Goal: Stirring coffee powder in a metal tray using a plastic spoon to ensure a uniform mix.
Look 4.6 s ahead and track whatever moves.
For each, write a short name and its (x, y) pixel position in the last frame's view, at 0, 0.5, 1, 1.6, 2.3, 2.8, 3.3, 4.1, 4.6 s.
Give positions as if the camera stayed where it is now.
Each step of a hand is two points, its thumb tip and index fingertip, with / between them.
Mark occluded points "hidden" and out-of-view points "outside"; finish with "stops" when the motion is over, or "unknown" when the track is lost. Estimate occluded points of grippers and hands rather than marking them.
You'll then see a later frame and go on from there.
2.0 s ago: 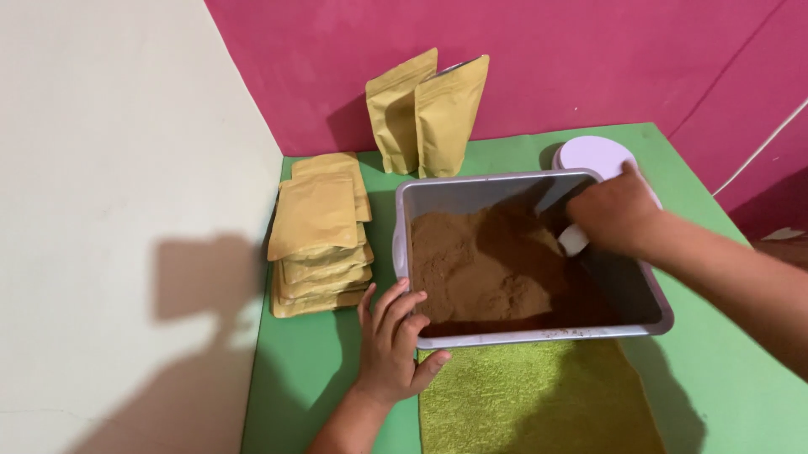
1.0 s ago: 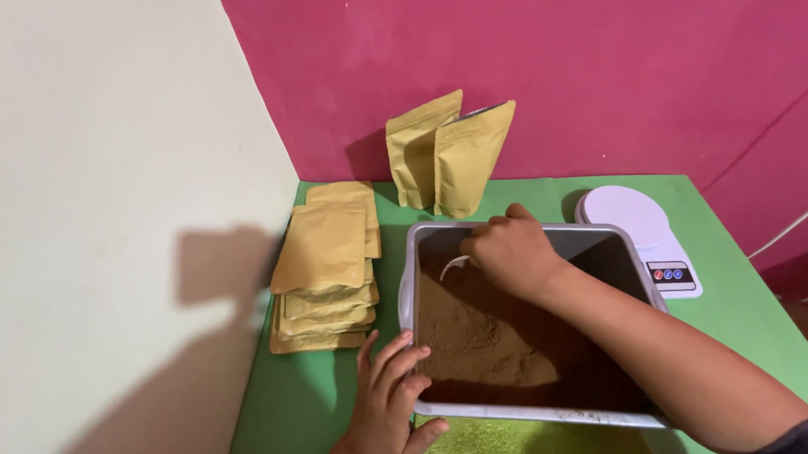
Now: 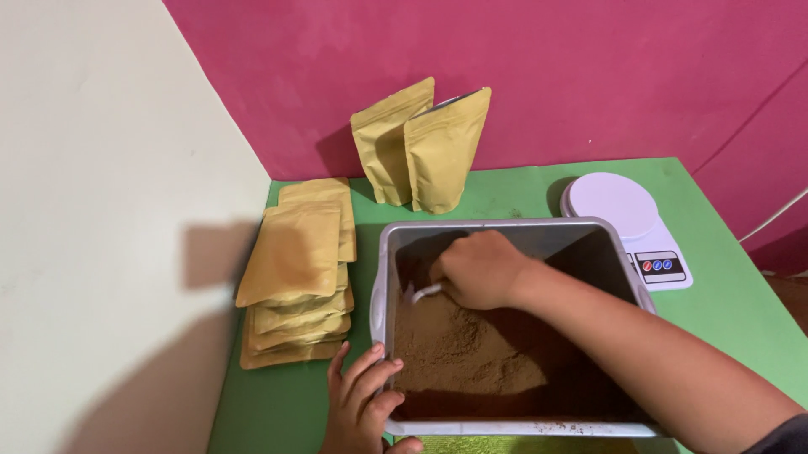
white plastic spoon: (434, 289) (421, 341) (436, 322) (430, 348) (458, 305) (476, 256) (443, 268) hidden hidden
left hand: (415, 448)/(400, 405) (415, 446)/(403, 402) (416, 445)/(403, 403) (421, 448)/(404, 402) (416, 444)/(402, 401) (418, 448)/(403, 405) (424, 445)/(405, 403) (428, 450)/(408, 405) (426, 435)/(406, 402)
right hand: (444, 281)/(451, 280) (450, 329)/(421, 337) (471, 311)/(451, 321) (457, 325)/(429, 340) (471, 295)/(470, 296) (471, 272)/(500, 256) (472, 267)/(474, 274) (542, 256)/(539, 264) (562, 280)/(559, 283)

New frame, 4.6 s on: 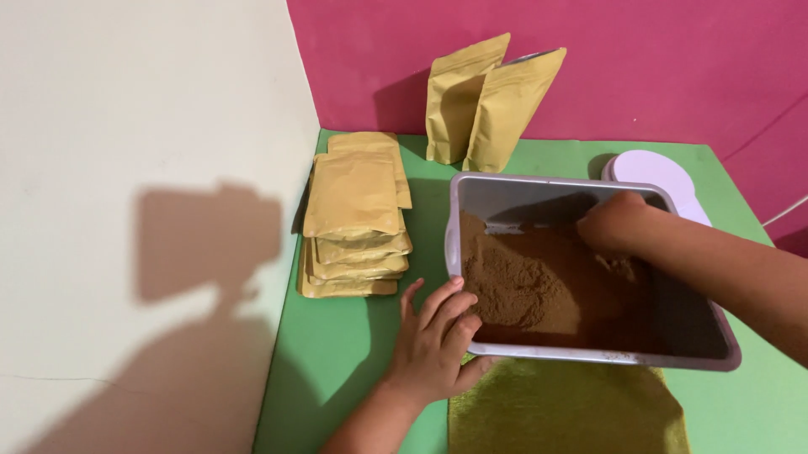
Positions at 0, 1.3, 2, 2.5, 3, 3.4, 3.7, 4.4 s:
white plastic spoon: hidden (543, 244) (515, 209) (490, 230) (485, 225) (487, 217) (485, 220) (485, 231)
right hand: (600, 242)/(594, 247) (558, 240)/(561, 242) (534, 205)/(537, 212) (505, 221)/(489, 226) (507, 224)/(490, 224) (517, 233)/(476, 231) (514, 230)/(487, 225) (507, 247)/(496, 255)

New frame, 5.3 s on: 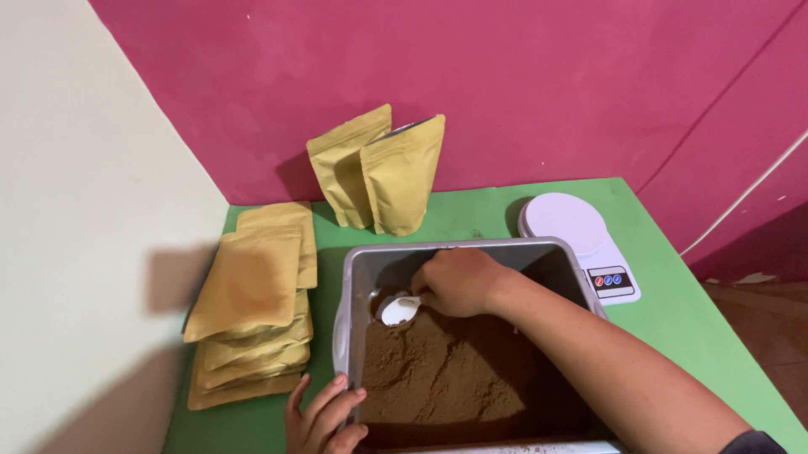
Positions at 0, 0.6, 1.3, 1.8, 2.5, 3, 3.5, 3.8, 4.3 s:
white plastic spoon: (414, 301) (429, 283) (432, 294) (408, 295) (404, 279) (407, 303) (410, 289) (418, 299) (419, 308)
left hand: (370, 438)/(366, 435) outside/(366, 436) stops
right hand: (422, 296)/(425, 302) (449, 283)/(451, 286) (453, 292)/(455, 294) (412, 298)/(404, 295) (433, 286)/(422, 280) (418, 304)/(410, 305) (426, 296)/(420, 298) (443, 293)/(432, 301) (446, 296)/(435, 303)

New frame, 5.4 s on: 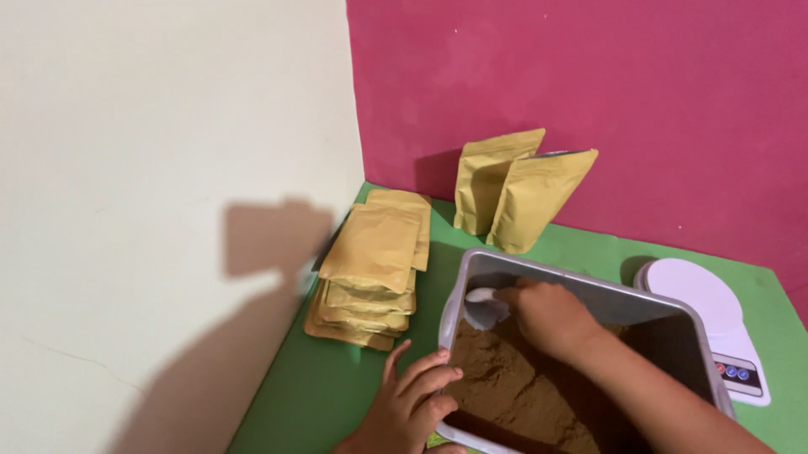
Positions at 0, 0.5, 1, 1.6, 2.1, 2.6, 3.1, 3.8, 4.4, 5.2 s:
white plastic spoon: (492, 294) (502, 303) (491, 334) (506, 346) (535, 296) (527, 321) (551, 289) (551, 289) (551, 289) (537, 314)
right hand: (522, 310)/(492, 297) (521, 314)/(508, 308) (500, 341)/(488, 341) (524, 364)/(514, 368) (564, 312)/(534, 299) (526, 313)/(518, 311) (521, 433)/(501, 425) (504, 422)/(498, 425) (486, 355)/(504, 353) (537, 308)/(523, 300)

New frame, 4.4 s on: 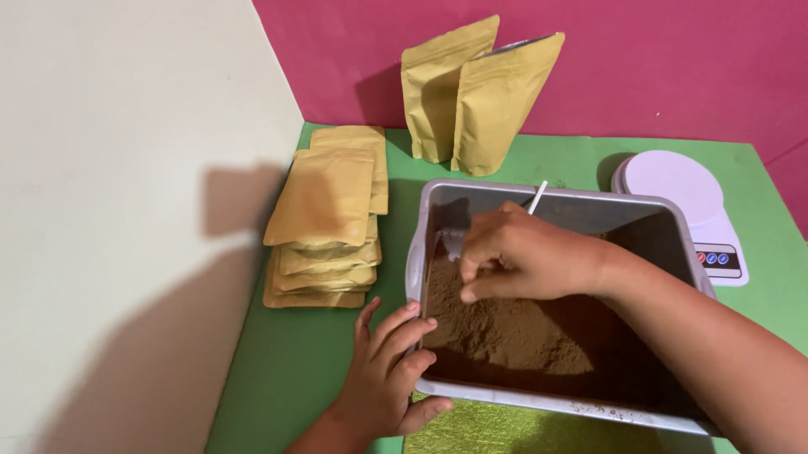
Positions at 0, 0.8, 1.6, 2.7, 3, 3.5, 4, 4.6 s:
white plastic spoon: (530, 212) (515, 242) (516, 312) (490, 253) (491, 211) stops
right hand: (462, 301)/(483, 295) (515, 235)/(500, 228) (530, 291)/(535, 297) (490, 247)/(500, 240) (488, 270)/(477, 275) (461, 293)/(487, 293) (458, 279)/(470, 284) (437, 278)/(450, 283)

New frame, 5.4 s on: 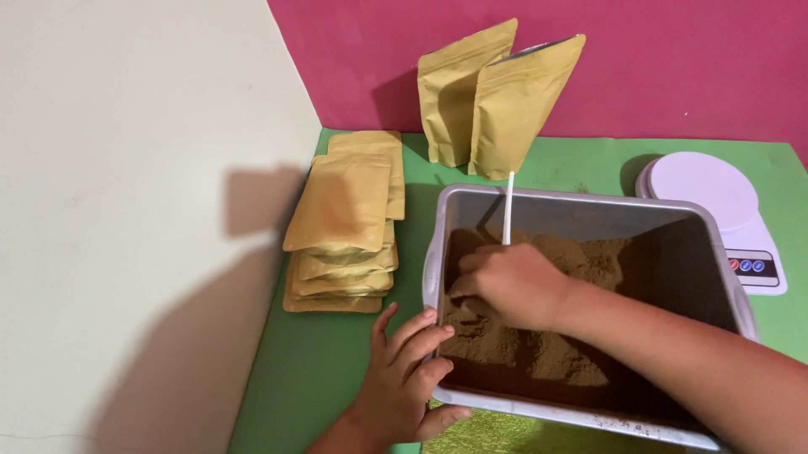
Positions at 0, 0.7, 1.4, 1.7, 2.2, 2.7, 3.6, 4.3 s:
white plastic spoon: (508, 230) (508, 230) (508, 230) (508, 230) (508, 230) (508, 229) (574, 217) (570, 259)
right hand: (468, 304)/(457, 298) (480, 280)/(482, 283) (483, 285)/(494, 276) (481, 285)/(495, 275) (477, 270)/(512, 272) (484, 241)/(497, 244) (573, 225)/(580, 215) (578, 259)/(572, 264)

